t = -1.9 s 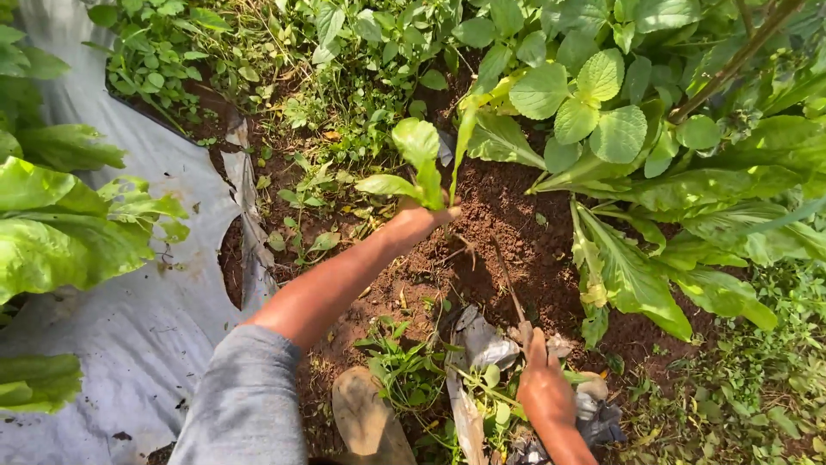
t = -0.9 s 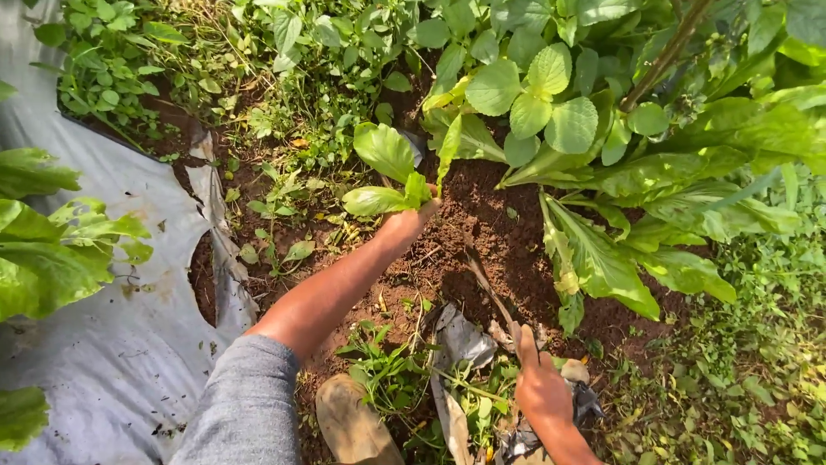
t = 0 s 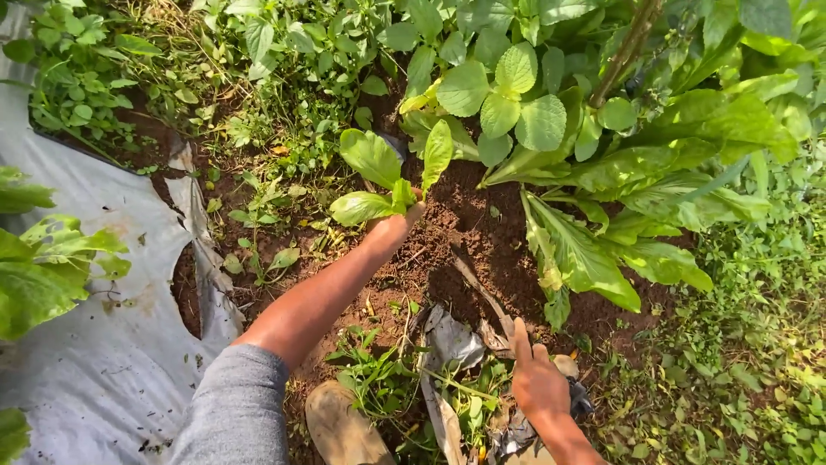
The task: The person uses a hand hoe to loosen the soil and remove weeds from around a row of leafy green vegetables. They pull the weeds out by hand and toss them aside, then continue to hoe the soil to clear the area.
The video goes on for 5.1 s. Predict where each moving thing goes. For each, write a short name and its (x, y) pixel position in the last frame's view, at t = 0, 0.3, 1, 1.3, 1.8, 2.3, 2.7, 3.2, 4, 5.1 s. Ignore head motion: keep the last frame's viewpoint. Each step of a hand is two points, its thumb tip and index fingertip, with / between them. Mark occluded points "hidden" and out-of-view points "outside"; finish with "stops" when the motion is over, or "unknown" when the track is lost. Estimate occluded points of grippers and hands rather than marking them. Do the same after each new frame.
curved sickle hoe with wooden handle: (490, 301) (552, 279) (518, 308) (502, 291) (523, 294) (496, 313) (500, 277) (495, 300) (495, 309) (497, 328)
leafy green seedling: (398, 186) (394, 183) (396, 187) (395, 188) (402, 186) (411, 186) (396, 168) (403, 179) (416, 178) (427, 185)
left hand: (421, 204)/(425, 196) (420, 200)/(424, 195) (411, 198)/(425, 194) (416, 190)/(429, 187) (423, 203)/(424, 194) (416, 192)/(425, 185) (380, 177)/(404, 168) (409, 190)/(419, 181) (407, 203)/(420, 185) (425, 190)/(442, 184)
right hand: (525, 367)/(523, 319) (514, 347)/(539, 320) (512, 378)/(530, 337) (497, 349)/(507, 314) (523, 363)/(538, 313) (530, 388)/(535, 332) (505, 355)/(511, 307) (494, 358)/(505, 314) (488, 366)/(495, 333) (497, 408)/(508, 366)

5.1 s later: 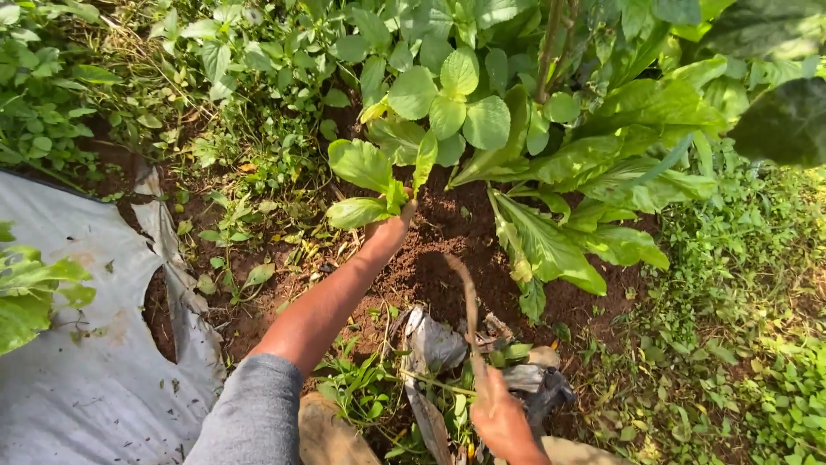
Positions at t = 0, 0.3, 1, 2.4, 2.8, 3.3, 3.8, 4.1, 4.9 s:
curved sickle hoe with wooden handle: (471, 323) (430, 353) stops
leafy green seedling: (390, 187) (390, 181) (385, 174) (432, 187) (428, 194) (427, 194) (425, 196) (427, 196) (431, 203)
left hand: (387, 192)/(405, 184) (388, 188)/(401, 183) (418, 195)/(404, 184) (422, 209)/(422, 207) (420, 208)/(417, 207) (420, 210)/(413, 209) (409, 222)/(411, 215) (408, 221)/(408, 217) (420, 238)/(423, 207)
right hand: (473, 400)/(482, 358) (447, 347)/(452, 344) (402, 244)/(411, 222) (435, 274)/(433, 261) (432, 272)/(429, 271) (403, 271)/(396, 268) (433, 250)/(425, 242) (425, 263)/(427, 251) (436, 243)/(439, 219)

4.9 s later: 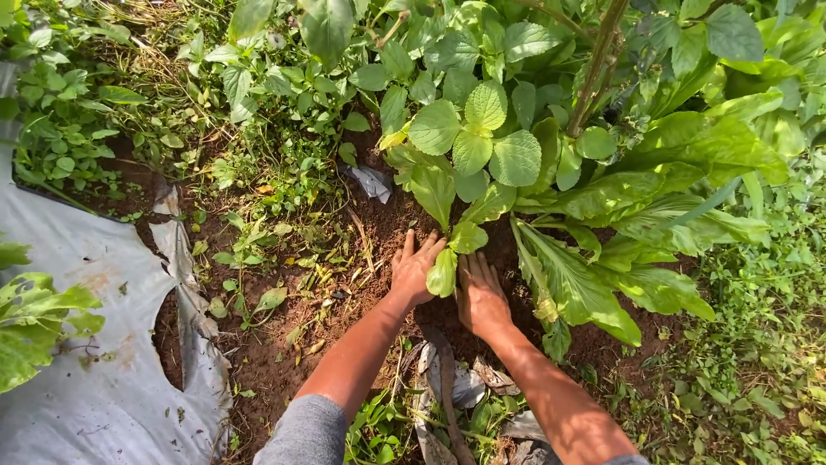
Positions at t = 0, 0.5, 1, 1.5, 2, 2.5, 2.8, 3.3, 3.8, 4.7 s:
curved sickle hoe with wooden handle: (447, 394) (447, 394) (447, 394) (447, 394) (447, 394) (447, 394) (447, 394) (447, 394) (452, 388) (419, 290)
loose pale green leaf: (416, 164) (416, 164) (416, 164) (416, 164) (397, 175) (379, 186) (375, 202) (305, 291) (392, 435) outside
bunch of uprooted weeds: (381, 429) (381, 429) (381, 429) (381, 429) (381, 429) (381, 429) (381, 429) (381, 429) (346, 460) outside
left hand: (441, 275)/(446, 241) (427, 277)/(435, 239) (423, 282)/(435, 263) (421, 216)/(434, 185) (431, 216)/(439, 209) (429, 221)/(428, 222) (428, 239)/(426, 237) (352, 330)/(350, 335) outside/(423, 439) outside/(354, 457)
right hand: (457, 280)/(462, 254) (455, 273)/(465, 257) (467, 286)/(462, 266) (477, 230)/(486, 208) (469, 206)/(478, 206) (465, 219)/(472, 208) (476, 228)/(479, 208) (465, 338)/(467, 334) outside/(471, 443) (419, 370)/(426, 348)

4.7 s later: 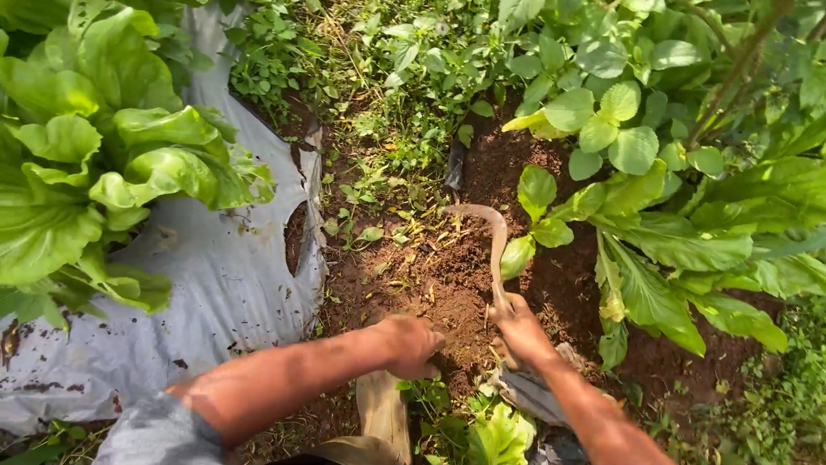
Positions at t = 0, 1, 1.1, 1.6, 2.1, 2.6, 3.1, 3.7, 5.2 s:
curved sickle hoe with wooden handle: (497, 265) (487, 245) (497, 307) (512, 290) (509, 363) (505, 330) (513, 275) (492, 286) (498, 288)
black plastic scrap: (456, 165) (433, 187) (432, 230) (440, 268) (440, 268) (466, 334) (448, 326) (441, 320) hidden
bunch of uprooted weeds: (430, 394) (421, 358) (422, 363) (417, 399) (429, 417) (429, 417) (429, 417) (429, 417) (446, 365)
left hand: (439, 375)/(433, 353) (418, 342)/(401, 340) (421, 343)/(411, 331) (430, 375)/(436, 329) (433, 336)/(436, 282) (439, 399)/(428, 387) (426, 374)/(415, 366) (422, 378)/(412, 373) (432, 381)/(439, 357)
right hand: (494, 313)/(501, 301) (472, 282)/(488, 257) (496, 346)/(500, 328) (511, 343)/(525, 322) (494, 426)/(515, 390) (492, 385)/(512, 359) (497, 328)/(512, 304) (478, 337)/(490, 311) (510, 339)/(511, 312)

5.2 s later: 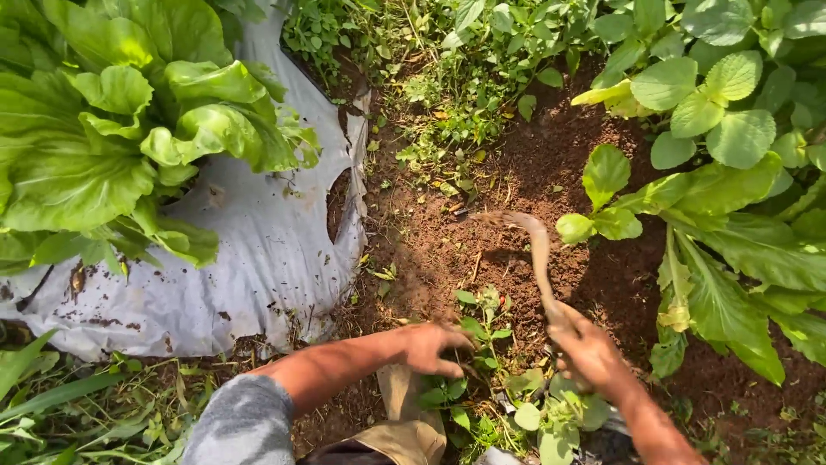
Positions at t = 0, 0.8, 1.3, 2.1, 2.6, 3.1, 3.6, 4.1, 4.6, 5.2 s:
curved sickle hoe with wooden handle: (541, 274) (613, 326) (530, 334) (554, 341) (583, 310) (552, 245) (513, 236) (499, 253) (476, 267) (501, 275)
bunch of uprooted weeds: (478, 351) (495, 360) (463, 359) stops
left hand: (460, 363)/(470, 340) (492, 357)/(503, 336) (452, 311)/(458, 295) (462, 367)/(463, 322) (467, 352)/(454, 308) (468, 336)/(468, 315) (423, 302)/(418, 281) (419, 296)/(413, 282) (420, 296)/(412, 283) (432, 286)/(449, 254)
right hand: (550, 331)/(554, 302) (646, 397)/(649, 366) (556, 399)/(565, 368) (581, 398)/(587, 374) (584, 377)/(588, 357) (535, 303)/(551, 283) (506, 306)/(519, 274) (499, 309)/(516, 271) (492, 321)/(501, 277) (512, 343)/(514, 295)

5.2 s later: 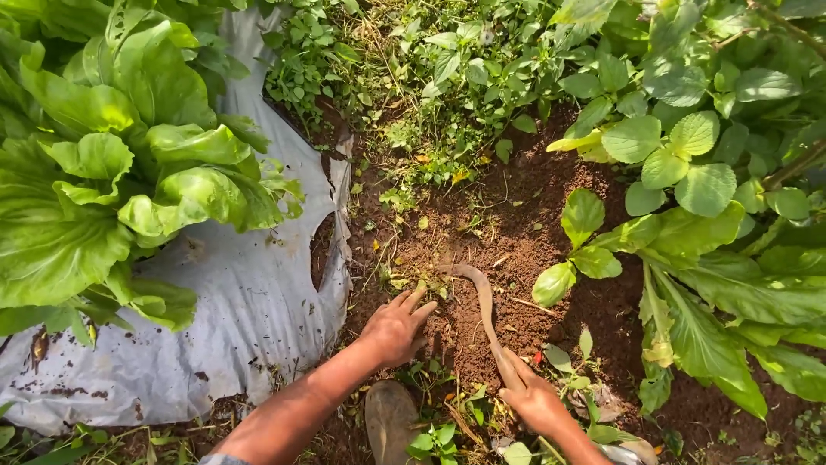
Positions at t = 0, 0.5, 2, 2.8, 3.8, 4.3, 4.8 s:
curved sickle hoe with wooden handle: (488, 320) (525, 263) (522, 270) (480, 363) (599, 361) (474, 360) (655, 329)
bunch of uprooted weeds: (454, 416) (454, 416) (454, 416) (454, 416) (477, 411) (482, 410) (528, 420)
left hand: (420, 338)/(435, 302) (408, 354)/(408, 329) (413, 344)/(422, 308) (389, 317)/(381, 277) (438, 415)/(442, 396) (435, 391)/(436, 376) (444, 385)/(433, 377)
right hand: (503, 391)/(501, 341) (513, 320)/(522, 299) (517, 328)/(523, 320) (497, 401)/(494, 354) (659, 435)/(639, 380) (534, 403)/(504, 366) (681, 412)/(681, 373)

